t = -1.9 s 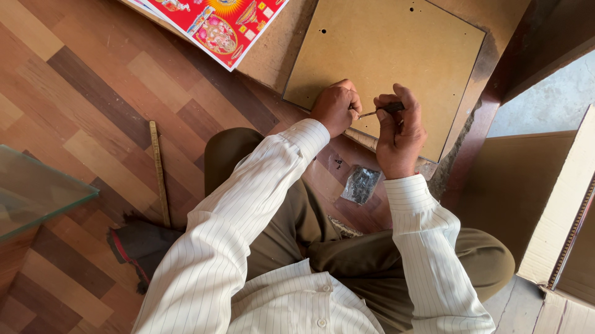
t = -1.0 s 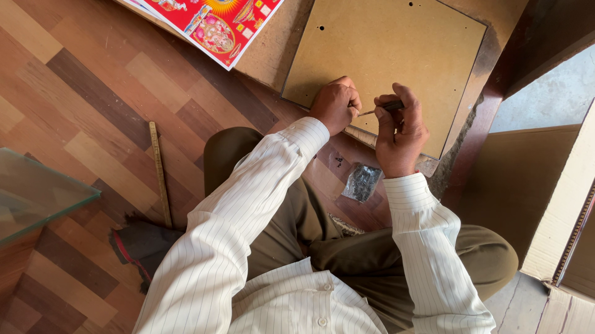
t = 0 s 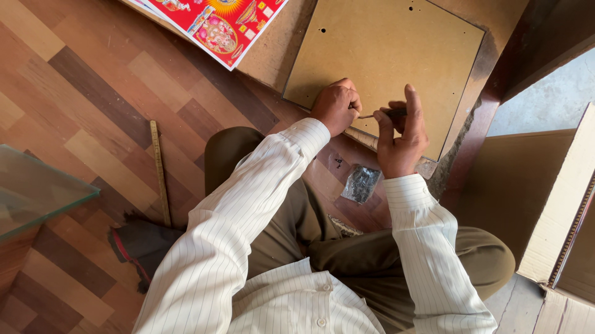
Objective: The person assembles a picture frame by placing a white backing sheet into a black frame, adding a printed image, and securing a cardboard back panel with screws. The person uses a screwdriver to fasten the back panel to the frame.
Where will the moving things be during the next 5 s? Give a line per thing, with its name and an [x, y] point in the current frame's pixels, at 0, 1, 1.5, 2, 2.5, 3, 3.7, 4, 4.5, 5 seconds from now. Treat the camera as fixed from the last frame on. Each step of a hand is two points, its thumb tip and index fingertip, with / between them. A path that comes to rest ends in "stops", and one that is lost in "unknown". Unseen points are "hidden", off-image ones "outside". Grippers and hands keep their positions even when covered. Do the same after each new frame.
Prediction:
black-handled screwdriver: [388, 113] [388, 112] [382, 111] [385, 102] [379, 102] [379, 101] [386, 102] [375, 95] stops
left hand: [354, 113]/[354, 112] [355, 110]/[356, 112] [355, 109]/[356, 112] [356, 111]/[359, 113] [356, 113]/[358, 114] [359, 116]/[358, 113] [368, 112]/[365, 108] [365, 110]/[365, 104] [365, 113]/[362, 110] [358, 106]/[362, 108]
right hand: [385, 112]/[408, 89] [378, 110]/[394, 98] [375, 111]/[385, 100] [373, 100]/[392, 76] [378, 103]/[376, 82] [375, 102]/[375, 85] [377, 99]/[386, 88] [372, 99]/[378, 73] [372, 102]/[376, 93] [378, 98]/[383, 74]

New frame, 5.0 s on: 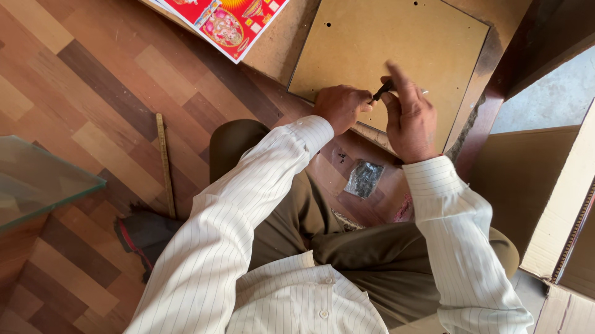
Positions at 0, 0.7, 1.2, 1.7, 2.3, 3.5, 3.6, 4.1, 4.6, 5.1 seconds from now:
black-handled screwdriver: [384, 89] [384, 95] [390, 93] [389, 91] [388, 97] [390, 99] [392, 96] [443, 166] [426, 145] [448, 147]
left hand: [364, 102]/[368, 104] [371, 106]/[368, 105] [372, 106]/[370, 104] [374, 106]/[370, 103] [367, 105]/[367, 107] [369, 105]/[371, 104] [366, 104]/[371, 102] [350, 112]/[354, 94] [334, 147]/[338, 147] [329, 152]/[328, 153]
right hand: [385, 93]/[390, 68] [384, 92]/[386, 78] [382, 90]/[391, 82] [380, 87]/[389, 84] [385, 96]/[387, 90] [386, 92]/[390, 90] [391, 92]/[395, 87] [446, 144]/[444, 143] [407, 135]/[408, 141] [432, 133]/[430, 136]

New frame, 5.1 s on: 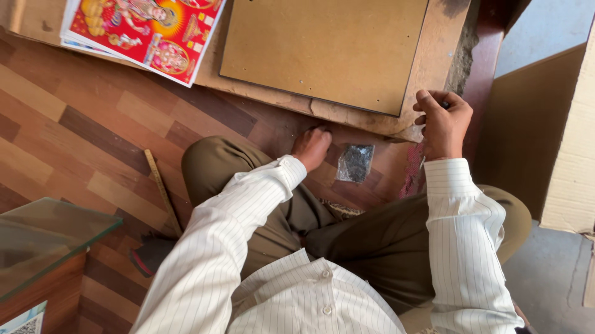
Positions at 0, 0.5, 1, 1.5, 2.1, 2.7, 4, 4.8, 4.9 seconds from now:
black-handled screwdriver: [443, 105] [415, 108] [410, 109] [408, 110] [407, 110] [408, 109] [420, 91] [415, 95] [414, 94]
small screw: hidden [336, 145] [363, 89] [361, 99] [361, 93] [364, 94] [378, 99] stops
left hand: [325, 141]/[324, 143] [339, 146]/[338, 143] [366, 93]/[370, 89] [364, 101]/[368, 98] [363, 100]/[368, 94] [367, 99]/[368, 96] [370, 92]/[375, 91] [373, 95]/[382, 96] [373, 96]/[383, 96]
right hand: [421, 94]/[422, 98] [395, 102]/[396, 104] [387, 105]/[392, 106] [385, 106]/[390, 107] [384, 106]/[390, 107] [385, 106]/[390, 107] [414, 81]/[422, 65] [408, 95]/[423, 76] [408, 95]/[422, 77]

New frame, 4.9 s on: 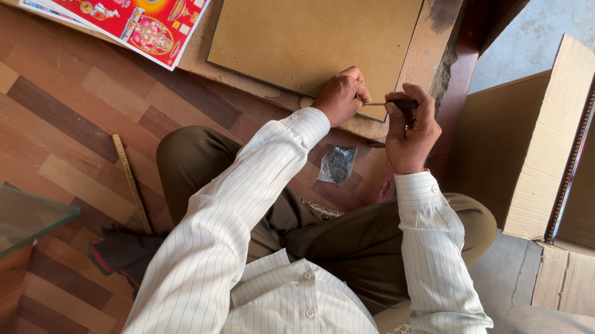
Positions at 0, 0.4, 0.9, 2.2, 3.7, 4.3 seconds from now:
left hand: [357, 102]/[366, 103] [357, 101]/[365, 103] [357, 100]/[365, 103] [362, 99]/[368, 103] [362, 112]/[362, 115] [361, 113]/[366, 115]
right hand: [392, 104]/[407, 88] [392, 103]/[406, 86] [391, 104]/[405, 86] [392, 96]/[415, 69] [412, 120]/[392, 105] [406, 118]/[395, 105]

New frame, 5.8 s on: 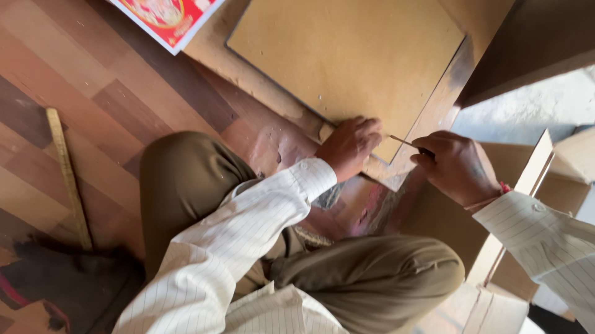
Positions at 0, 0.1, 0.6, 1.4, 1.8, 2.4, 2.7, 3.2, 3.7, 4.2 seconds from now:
black-handled screwdriver: [418, 148] [417, 150] [405, 158] [400, 157] [403, 157] [398, 154] [396, 153] [404, 156] [403, 153] [398, 150]
small screw: [389, 135] [389, 138] [386, 150] [382, 149] stops
left hand: [368, 149]/[379, 138] [369, 149]/[373, 145] stops
right hand: [415, 155]/[415, 144] [415, 159]/[414, 148] [412, 168]/[407, 160] [410, 171]/[403, 158] [409, 164]/[404, 157] [406, 166]/[397, 154] [416, 173]/[399, 153] [410, 166]/[405, 150] [404, 158]/[401, 155] [410, 170]/[410, 157]

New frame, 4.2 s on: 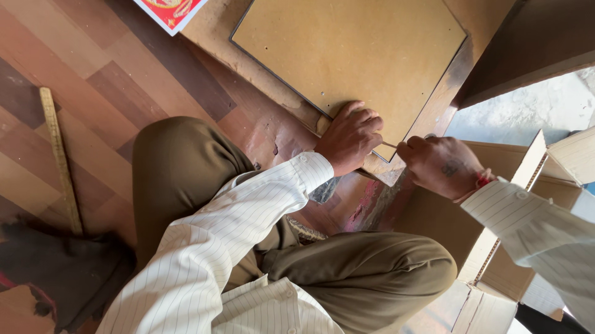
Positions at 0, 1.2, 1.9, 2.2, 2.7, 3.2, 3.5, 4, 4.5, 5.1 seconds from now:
black-handled screwdriver: [396, 148] [406, 167] [418, 144] [392, 160] [295, 161] [295, 158] [303, 157] [317, 154] [291, 152] [320, 184]
picture frame with brown back panel: [350, 48] [350, 48] [366, 51] [371, 61] [377, 61] [375, 56] [375, 58] [377, 69] [371, 62] [384, 68]
small screw: [324, 93] [324, 93] [352, 121] [384, 129] [385, 130] [386, 120] [384, 124] stops
left hand: [370, 142]/[374, 143] [369, 145]/[377, 133] [273, 83]/[252, 61] [310, 123]/[301, 123] [319, 130]/[310, 126] [320, 136]/[312, 128] [317, 122]/[310, 123] [312, 111]/[298, 126] [300, 105]/[287, 120] [310, 175]/[314, 172]
right hand: [408, 168]/[408, 155] [398, 158]/[398, 161] [407, 140]/[407, 136] [390, 152]/[391, 151] [294, 164]/[299, 159] [293, 160]/[297, 156] [296, 156]/[299, 154] [311, 157]/[307, 152] [292, 160]/[293, 154] [312, 172]/[309, 173]

